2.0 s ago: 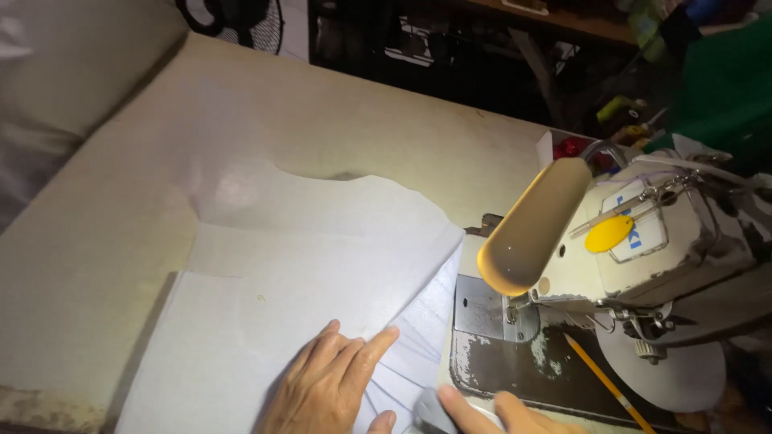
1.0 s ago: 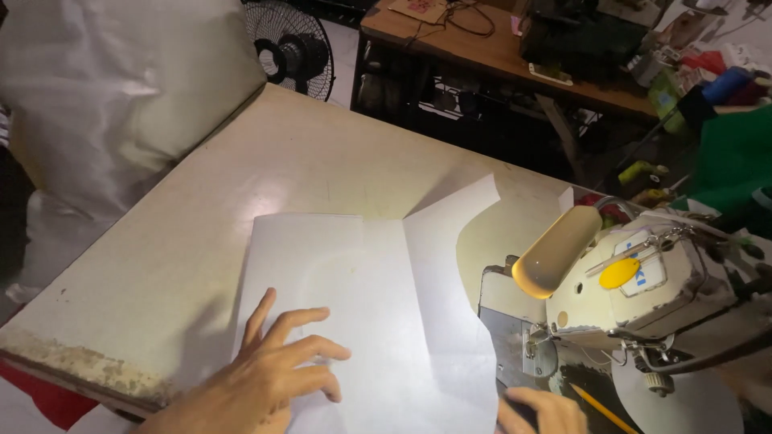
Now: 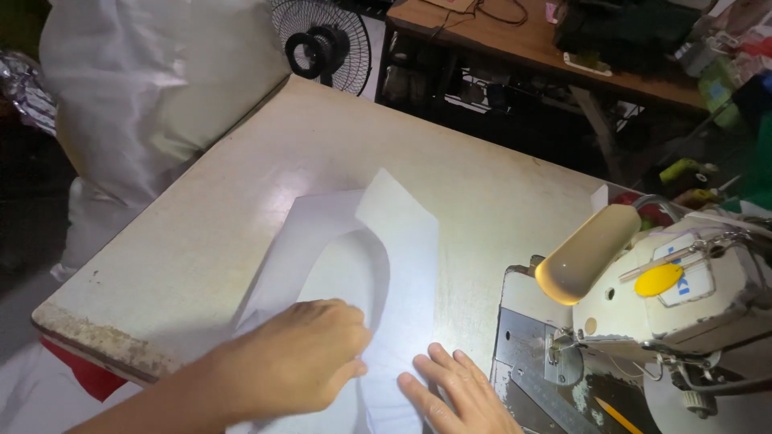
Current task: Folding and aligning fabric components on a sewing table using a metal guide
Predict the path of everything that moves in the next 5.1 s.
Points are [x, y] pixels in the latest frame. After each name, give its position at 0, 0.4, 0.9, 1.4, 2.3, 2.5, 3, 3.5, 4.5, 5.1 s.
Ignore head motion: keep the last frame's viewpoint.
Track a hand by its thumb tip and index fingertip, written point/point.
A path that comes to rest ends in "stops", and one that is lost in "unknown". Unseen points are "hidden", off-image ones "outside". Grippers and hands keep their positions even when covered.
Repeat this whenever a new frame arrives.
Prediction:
white pleated fabric piece: [350, 301] [331, 327] [331, 323] [324, 317] [330, 314] [331, 314] [332, 314] [329, 314] [331, 317] [321, 323]
left hand: [361, 379]/[341, 375] [349, 356]/[377, 338] [335, 362]/[343, 349] [306, 350]/[323, 348] [328, 353]/[321, 347] [329, 354]/[323, 347] [326, 352]/[322, 344] [279, 376]/[313, 372] [313, 398]/[310, 396] [321, 405]/[322, 386]
right hand: outside/[404, 378] [413, 428]/[405, 377] [379, 409]/[349, 395] [357, 427]/[338, 396] [342, 415]/[331, 398] [346, 411]/[331, 398] [347, 411]/[332, 398] [353, 424]/[335, 398] [359, 427]/[334, 404] [465, 382]/[477, 363]

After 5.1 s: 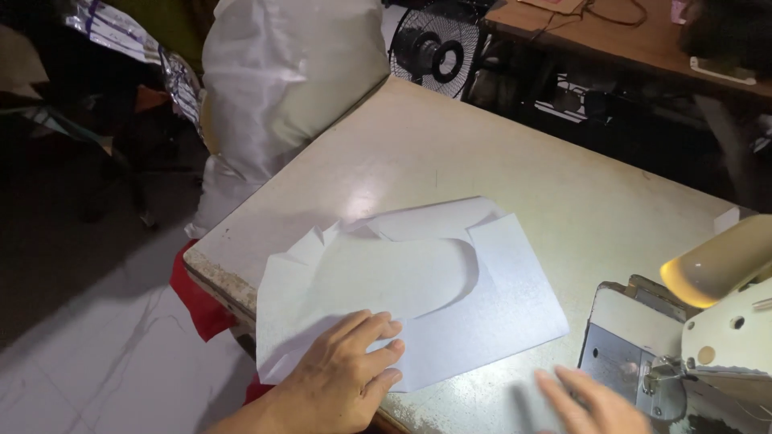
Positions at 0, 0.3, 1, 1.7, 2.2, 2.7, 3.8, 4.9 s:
white pleated fabric piece: [401, 299] [403, 296] [400, 312] [388, 312] [386, 316] [383, 315] [385, 324] [395, 325]
steel ruler: hidden hidden [639, 427] [630, 427] [513, 421] outside [501, 422] outside
left hand: [394, 373]/[396, 356] [394, 371]/[397, 354] [408, 383]/[391, 383] [415, 391]/[398, 382] [418, 389]/[410, 367] [392, 357]/[401, 370] [405, 377]/[409, 353] [411, 377]/[422, 361]
right hand: [533, 388]/[547, 374] outside/[458, 366] outside/[650, 409] outside [456, 407]/[442, 370] outside/[460, 387] [444, 395]/[435, 357] outside/[559, 384]

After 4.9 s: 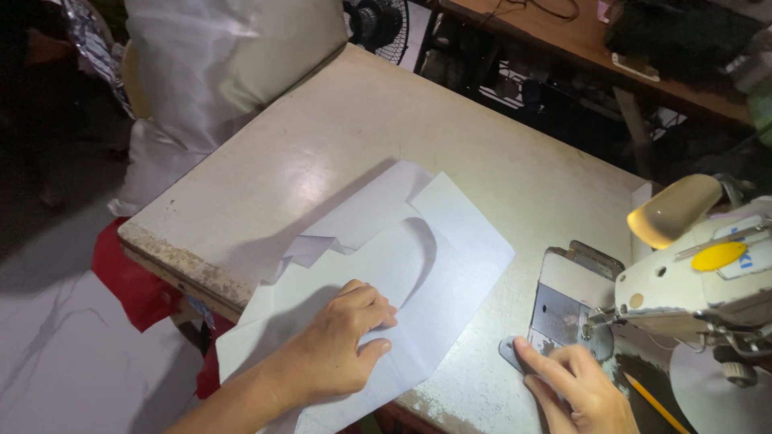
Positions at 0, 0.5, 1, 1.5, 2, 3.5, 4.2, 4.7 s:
white pleated fabric piece: [368, 295] [377, 286] [379, 287] [385, 285] [384, 281] [386, 280] stops
steel ruler: [557, 386] [546, 367] stops
left hand: [386, 344]/[396, 328] [398, 321]/[403, 314] [389, 329]/[398, 322] [389, 329]/[391, 328] [390, 330]/[384, 321] [389, 325]/[381, 319] [382, 327]/[384, 322] [369, 363]/[396, 346]
right hand: [527, 382]/[519, 338] [440, 381]/[417, 357] [448, 402]/[418, 360] [432, 385]/[409, 369] [433, 381]/[409, 357] stops

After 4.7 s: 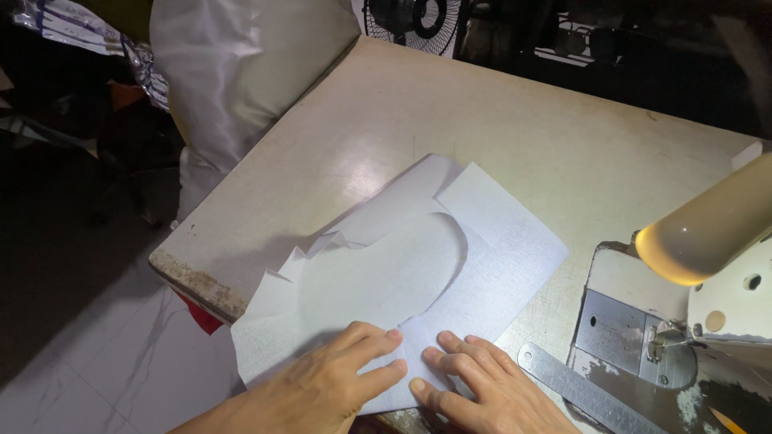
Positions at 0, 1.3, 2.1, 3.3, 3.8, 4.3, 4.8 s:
steel ruler: [586, 394] [571, 400] [585, 377] [578, 386] stops
left hand: [368, 390]/[398, 372] [375, 384]/[376, 387] [396, 400]/[395, 373] [414, 370]/[400, 369] [416, 356]/[406, 322] [412, 349]/[387, 339] [413, 337]/[391, 336]
right hand: [444, 404]/[413, 381] [557, 417]/[533, 365] [574, 388]/[572, 356] [449, 421]/[420, 381] [452, 408]/[423, 379] [459, 401]/[423, 380] [463, 413]/[426, 376]

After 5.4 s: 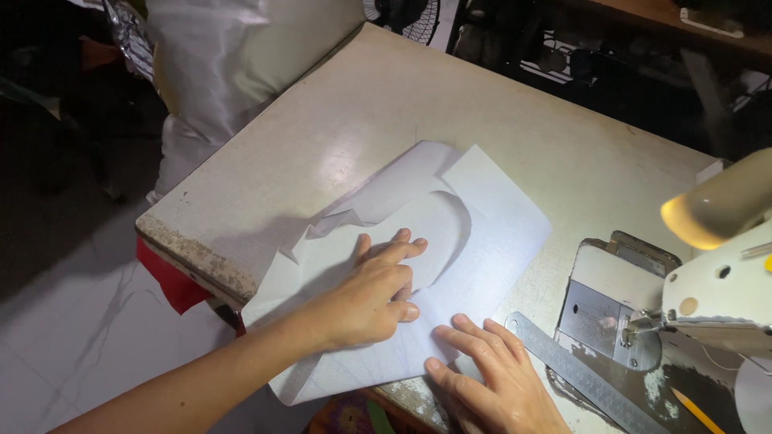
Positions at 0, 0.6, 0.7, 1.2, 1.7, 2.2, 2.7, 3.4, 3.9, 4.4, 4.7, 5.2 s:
steel ruler: [581, 377] [581, 377] [581, 377] [581, 377] [581, 377] [581, 377] [581, 377] [581, 377] [570, 370] [530, 393] [510, 388] [564, 395]
left hand: [414, 315]/[395, 313] [413, 315]/[396, 314] [413, 317]/[396, 314] [415, 318]/[399, 315] [412, 320]/[394, 316] [401, 319]/[400, 304] [407, 308]/[402, 299] [384, 348]/[420, 339] [395, 358]/[408, 347] [389, 357]/[403, 348] [392, 356]/[414, 341] [419, 370]/[438, 353]
right hand: [444, 384]/[429, 366] [464, 363]/[424, 346] [447, 369]/[426, 350] [440, 367]/[429, 345] [429, 341]/[429, 334] [429, 343]/[429, 331] [425, 344]/[423, 333] [451, 372]/[430, 348] [560, 374]/[561, 339] [519, 387]/[493, 331] [489, 415]/[461, 354] [548, 400]/[531, 344]

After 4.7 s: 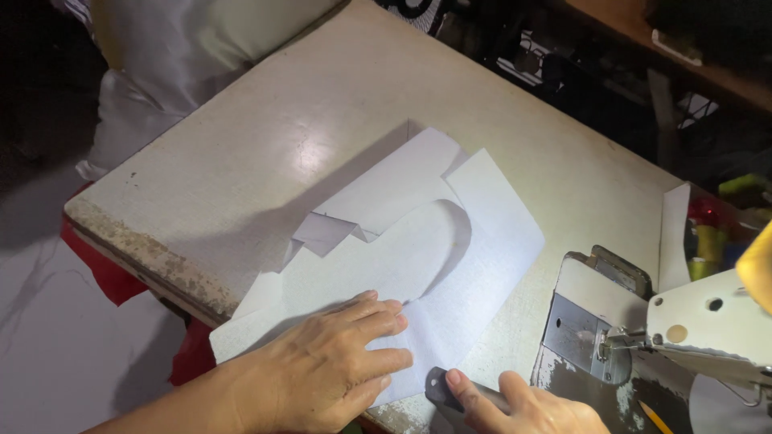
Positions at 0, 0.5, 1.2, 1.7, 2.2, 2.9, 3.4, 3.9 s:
white pleated fabric piece: [386, 275] [392, 280] [396, 280] [404, 291] [390, 280] [382, 275] stops
steel ruler: [492, 404] [546, 413] [524, 426] [490, 413] [482, 400] [482, 388] [476, 382] [475, 372]
left hand: [382, 380]/[406, 363] [409, 393]/[429, 375] [374, 355]/[408, 373] [392, 348]/[409, 362] [370, 342]/[423, 327] [382, 269]/[392, 275] [389, 295]/[396, 286] [390, 295]/[397, 285]
right hand: [468, 429]/[445, 369] [528, 416]/[516, 360] outside/[463, 376] [446, 394]/[444, 350] [433, 365]/[430, 327] [425, 352]/[424, 318] [421, 349]/[423, 319] [423, 343]/[423, 307]

